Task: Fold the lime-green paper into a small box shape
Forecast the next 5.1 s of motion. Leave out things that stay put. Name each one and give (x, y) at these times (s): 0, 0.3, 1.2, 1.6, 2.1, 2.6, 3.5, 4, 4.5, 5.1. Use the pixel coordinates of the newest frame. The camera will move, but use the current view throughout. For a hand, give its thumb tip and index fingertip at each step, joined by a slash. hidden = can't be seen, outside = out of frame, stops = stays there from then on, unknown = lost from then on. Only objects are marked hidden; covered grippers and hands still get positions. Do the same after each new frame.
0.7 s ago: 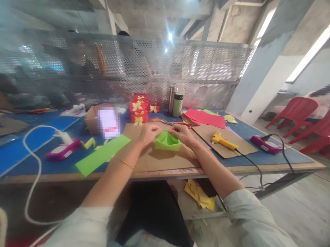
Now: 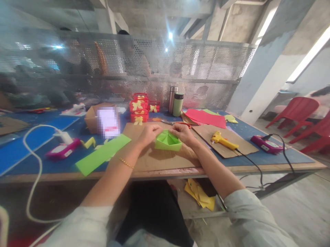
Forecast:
folded lime-green paper box: (168, 141) (167, 144) (164, 141) (164, 139) (162, 142) (163, 144) (163, 143) (163, 138) (161, 134) (161, 135)
left hand: (165, 130)/(162, 133) (171, 136)/(165, 137) (165, 129)/(163, 134) (164, 126)/(163, 129) (165, 130)/(164, 132) (166, 134)/(166, 131) (164, 138)/(166, 133) (163, 134)/(164, 130) (159, 130)/(158, 124) (159, 131)/(160, 127)

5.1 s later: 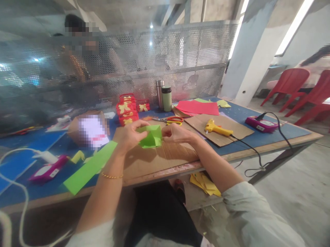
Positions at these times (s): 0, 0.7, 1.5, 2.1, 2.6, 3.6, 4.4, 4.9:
left hand: (148, 132)/(149, 127) (148, 135)/(151, 130) (147, 133)/(149, 127) (142, 129)/(142, 123) (144, 130)/(144, 124) (149, 138)/(150, 134) (150, 137)/(150, 138) (149, 129)/(148, 130)
right hand: (165, 140)/(167, 141) (161, 139)/(166, 141) (161, 140)/(162, 142) (164, 137)/(159, 138) (160, 137)/(161, 139) (159, 137)/(164, 139) (159, 137)/(164, 140) (155, 140)/(150, 125)

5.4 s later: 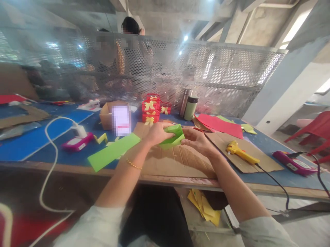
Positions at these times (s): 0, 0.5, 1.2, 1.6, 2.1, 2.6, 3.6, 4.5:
folded lime-green paper box: (172, 136) (171, 143) (174, 133) (175, 135) (173, 138) (174, 138) (172, 140) (173, 144)
left hand: (175, 135)/(175, 129) (176, 139)/(168, 141) (175, 129)/(172, 130) (173, 132)/(171, 132) (175, 133)/(174, 133) (179, 133)/(175, 133) (174, 133)/(175, 137) (175, 134)/(177, 135)
right hand: (181, 142)/(175, 131) (180, 146)/(174, 137) (185, 137)/(180, 132) (184, 139)/(181, 135) (182, 141)/(177, 136) (182, 141)/(178, 137) (183, 134)/(183, 138) (182, 135)/(185, 139)

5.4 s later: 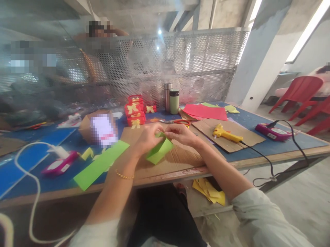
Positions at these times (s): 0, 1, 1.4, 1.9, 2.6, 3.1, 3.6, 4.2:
folded lime-green paper box: (160, 150) (162, 137) (163, 123) (161, 126) (165, 129) (165, 136) (165, 135) (163, 144)
left hand: (165, 137)/(164, 134) (168, 128)/(177, 121) (155, 123)/(154, 113) (167, 136)/(166, 130) (167, 142)/(169, 132) (158, 137)/(159, 137) (155, 139)/(156, 140) (160, 141)/(158, 146)
right hand: (163, 135)/(167, 138) (170, 134)/(172, 134) (174, 131)/(174, 133) (172, 135)/(173, 136) (169, 129)/(175, 130) (169, 133)/(176, 134) (169, 131)/(173, 134) (164, 140)/(169, 142)

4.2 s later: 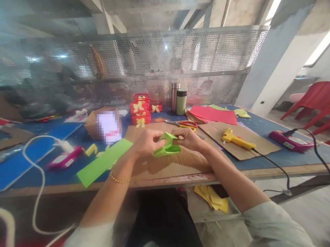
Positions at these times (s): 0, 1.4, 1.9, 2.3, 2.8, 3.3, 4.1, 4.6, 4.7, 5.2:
left hand: (166, 142)/(163, 147) (163, 136)/(159, 141) (164, 137)/(160, 143) (163, 134)/(153, 142) (164, 135)/(152, 142) (163, 133)/(151, 141) (163, 139)/(153, 144) (165, 139)/(157, 147) (166, 139)/(158, 147) (162, 143)/(160, 146)
right hand: (169, 142)/(174, 144) (169, 139)/(165, 141) (169, 140)/(167, 142) (170, 141)/(170, 143) (171, 143)/(168, 144) (172, 144)/(167, 145) (169, 143)/(169, 146) (166, 139)/(172, 130) (165, 139)/(170, 125) (164, 141)/(164, 129)

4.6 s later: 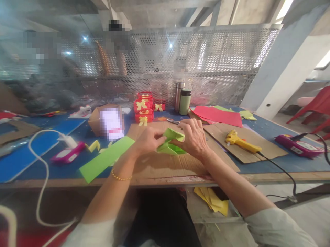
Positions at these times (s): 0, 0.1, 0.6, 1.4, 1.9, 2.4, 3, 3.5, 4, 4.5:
folded lime-green paper box: (172, 141) (171, 142) (173, 142) (174, 143) (180, 136) (179, 137) (180, 134) (180, 133) (176, 132) (172, 133)
left hand: (167, 138)/(160, 145) (169, 138)/(161, 146) (165, 142)/(162, 145) (169, 133)/(165, 142) (166, 137)/(168, 139) (164, 138)/(163, 143) (173, 144)/(169, 142) (176, 146)/(177, 132) (172, 138)/(168, 124) (164, 127)/(163, 121)
right hand: (168, 138)/(175, 129) (168, 138)/(174, 124) (166, 140)/(168, 128) (171, 137)/(169, 132) (180, 129)/(182, 129) (177, 132)/(178, 131) (178, 130)/(180, 128) (180, 129)/(183, 127) (182, 128)/(177, 127) (180, 131)/(174, 128)

